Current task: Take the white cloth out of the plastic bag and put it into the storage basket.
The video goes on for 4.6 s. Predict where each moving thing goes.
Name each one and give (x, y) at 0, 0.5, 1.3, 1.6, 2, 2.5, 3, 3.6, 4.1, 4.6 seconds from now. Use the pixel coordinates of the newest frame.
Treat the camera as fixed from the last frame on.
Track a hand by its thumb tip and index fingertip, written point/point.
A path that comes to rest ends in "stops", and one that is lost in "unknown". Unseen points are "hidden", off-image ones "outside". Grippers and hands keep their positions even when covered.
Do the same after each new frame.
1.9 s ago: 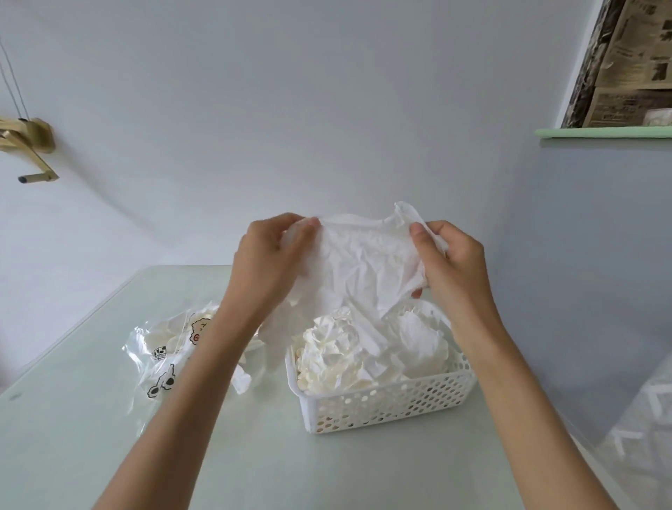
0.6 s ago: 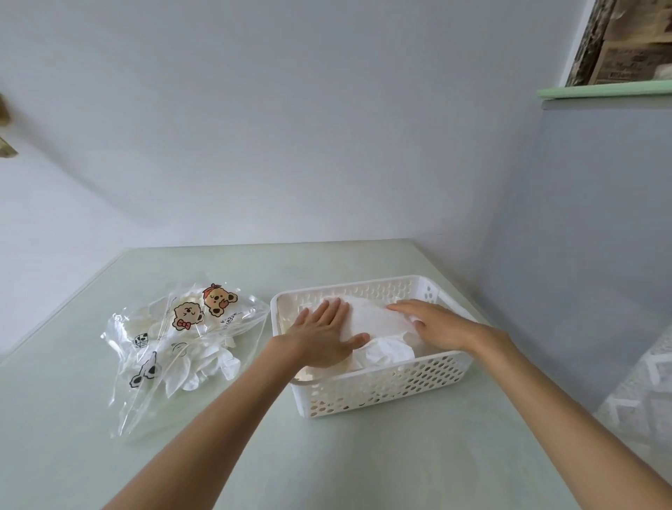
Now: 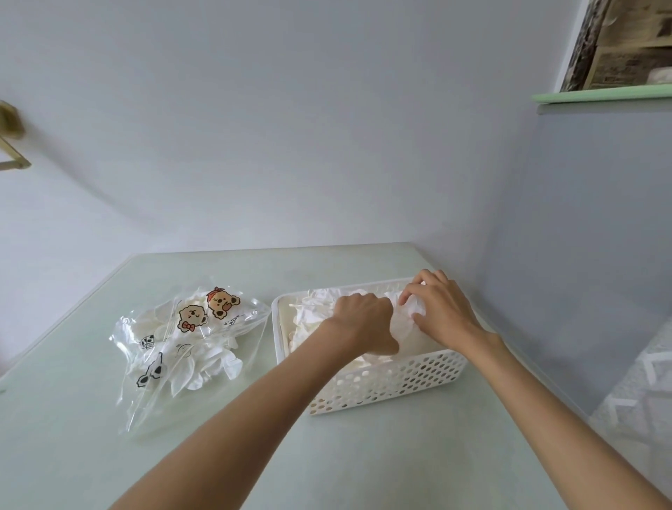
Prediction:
clear plastic bag with bear print: (185, 343) (185, 343) (169, 337) (153, 338) (166, 339) (167, 343) (158, 341) (164, 336) stops
thin white cloth: (401, 324) (359, 324) (358, 322) (358, 322) (358, 322) (358, 322) (358, 322) hidden hidden hidden
thin white cloth: hidden hidden hidden hidden (191, 370) (176, 376) (205, 349) (245, 285) (338, 292) (337, 321)
left hand: (395, 338)/(381, 328) (327, 327)/(325, 302) (190, 350)/(172, 346) (160, 334)/(173, 362) (175, 348)/(180, 371) (183, 348)/(181, 366) (180, 340)/(188, 325) (187, 293)/(237, 311) (268, 288)/(273, 291) (312, 263)/(313, 256)
right hand: (416, 309)/(398, 297) (397, 318)/(374, 306) (224, 346)/(211, 332) (213, 343)/(216, 367) (212, 369)/(205, 372) (209, 342)/(207, 352) (237, 292)/(232, 301) (302, 240)/(260, 230) (403, 262)/(391, 261) (327, 288)/(334, 280)

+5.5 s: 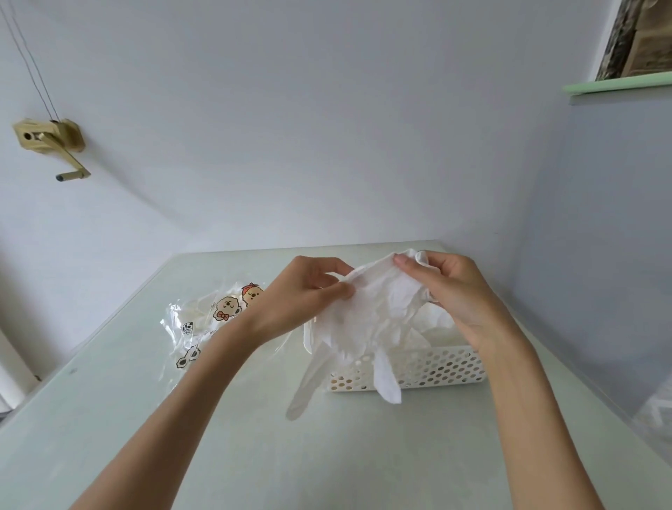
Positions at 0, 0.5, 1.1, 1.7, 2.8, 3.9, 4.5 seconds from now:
thin white cloth: (368, 310) (390, 283) (364, 232) (394, 306) (395, 306) (332, 319) (332, 319)
left hand: (350, 286)/(362, 289) (344, 255)/(357, 288) (303, 211)/(321, 215) (364, 267)/(352, 261) (405, 323)/(381, 274) (219, 389)/(218, 341) (185, 332)/(200, 339)
right hand: (394, 254)/(418, 279) (463, 218)/(473, 263) (449, 186)/(440, 207) (446, 275)/(451, 281) (419, 303)/(416, 284) (241, 348)/(239, 352) (203, 359)/(224, 356)

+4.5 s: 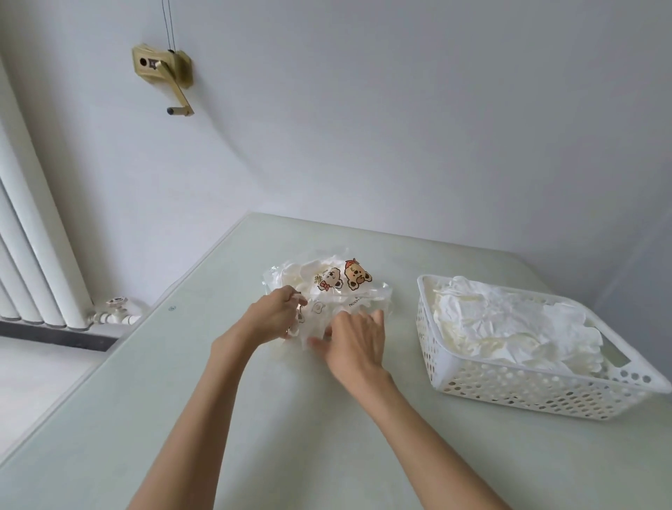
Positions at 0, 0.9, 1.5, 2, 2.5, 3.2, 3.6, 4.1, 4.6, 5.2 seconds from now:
thin white cloth: (318, 326) (392, 298) (437, 306) (448, 309) (493, 320) (586, 292) (599, 285) (583, 267) (515, 319) (517, 317)
left hand: (292, 296)/(305, 305) (348, 291)/(341, 288) (367, 265)/(373, 277) (413, 284)/(408, 304) (450, 300)/(453, 304) (542, 255)/(532, 272) (549, 260)/(537, 274) (509, 229)/(501, 253) (489, 267)/(486, 262) (447, 297)/(478, 287)
right hand: (307, 327)/(324, 328) (428, 270)/(424, 276) (464, 243)/(461, 244) (502, 231)/(460, 252) (500, 332)/(500, 284) (612, 273)/(577, 267) (640, 275)/(609, 262) (636, 234)/(619, 263) (581, 297)/(583, 289) (568, 308)/(570, 295)

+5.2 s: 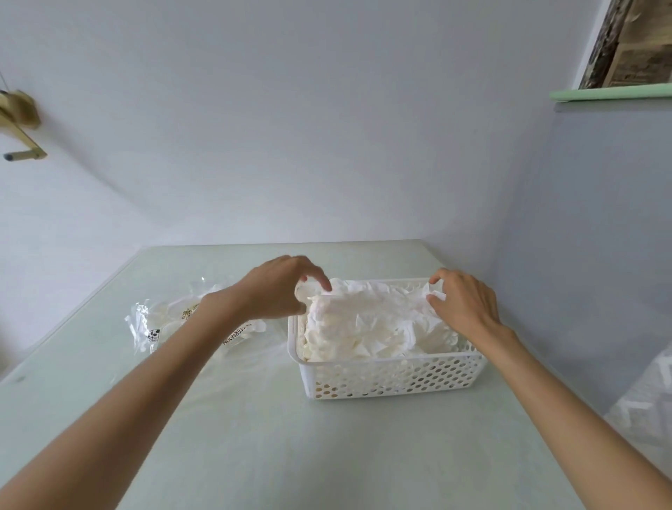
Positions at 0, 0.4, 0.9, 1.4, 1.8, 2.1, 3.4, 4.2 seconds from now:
clear plastic bag with bear print: (178, 321) (178, 321) (178, 321) (178, 321) (178, 321) (178, 321) (182, 334) (176, 319)
thin white cloth: (373, 310) (389, 315) (403, 319) (377, 315) (382, 312) (350, 321) stops
left hand: (304, 304)/(333, 289) (334, 328)/(345, 328) (379, 337)/(374, 323) (372, 346)/(348, 291) (371, 324)/(341, 283) (224, 356)/(226, 303) (201, 348)/(193, 369) (170, 323)/(181, 341)
right hand: (430, 289)/(433, 276) (434, 292)/(433, 275) (433, 293)/(431, 279) (400, 320)/(405, 288) (407, 316)/(407, 281) (366, 291)/(348, 289) (231, 392)/(232, 378) (212, 328)/(223, 328)

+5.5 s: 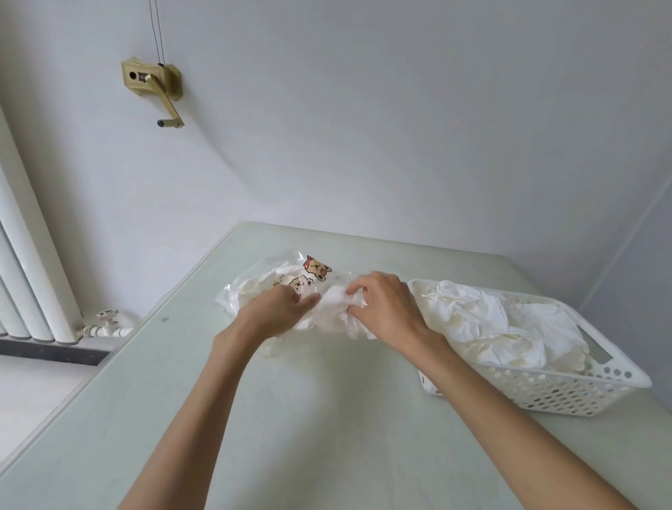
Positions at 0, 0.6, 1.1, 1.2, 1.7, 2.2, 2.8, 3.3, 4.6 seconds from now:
clear plastic bag with bear print: (284, 289) (274, 298) (277, 300) stops
thin white cloth: (338, 308) (355, 317) (371, 276) (386, 278) (466, 300) (541, 299) (510, 293) (523, 351) (541, 296)
left hand: (317, 296)/(298, 313) (302, 319)/(313, 302) (325, 329)/(317, 300) (343, 331)/(329, 266) (430, 276)/(440, 292) (520, 287)/(495, 302) (467, 218)/(454, 258) (581, 258)/(531, 296) (518, 260)/(510, 279)
right hand: (351, 303)/(348, 288) (373, 297)/(378, 300) (400, 256)/(397, 263) (413, 258)/(411, 264) (510, 298)/(506, 292) (561, 267)/(543, 281) (557, 311)/(566, 333) (516, 352)/(498, 340) (602, 257)/(582, 267)

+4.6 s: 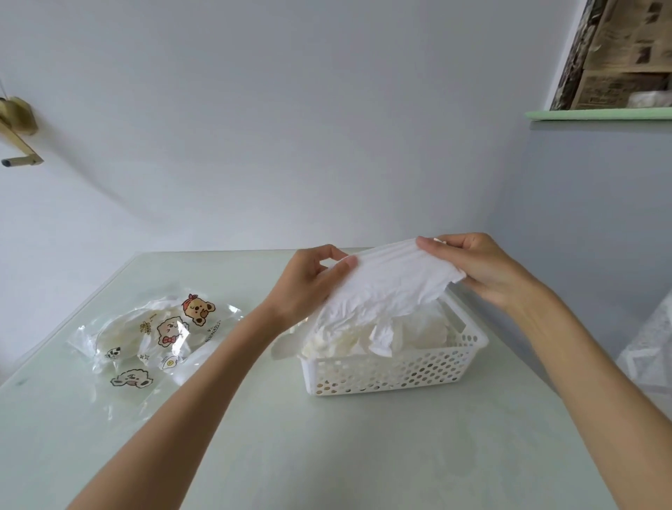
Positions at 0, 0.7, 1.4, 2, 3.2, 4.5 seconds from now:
thin white cloth: (378, 286) (379, 268) (381, 314) (372, 322) (380, 318) (380, 318)
thin white cloth: (197, 363) (197, 363) (197, 363) (197, 363) (200, 371) (324, 309)
left hand: (352, 258)/(350, 275) (343, 233)/(340, 247) (374, 276)/(379, 273) (376, 352)/(352, 301) (178, 357)/(178, 372) (312, 277)/(320, 273)
right hand: (416, 244)/(412, 254) (416, 239)/(419, 253) (400, 272)/(394, 261) (375, 351)/(391, 313) (218, 375)/(213, 373) (375, 249)/(394, 253)

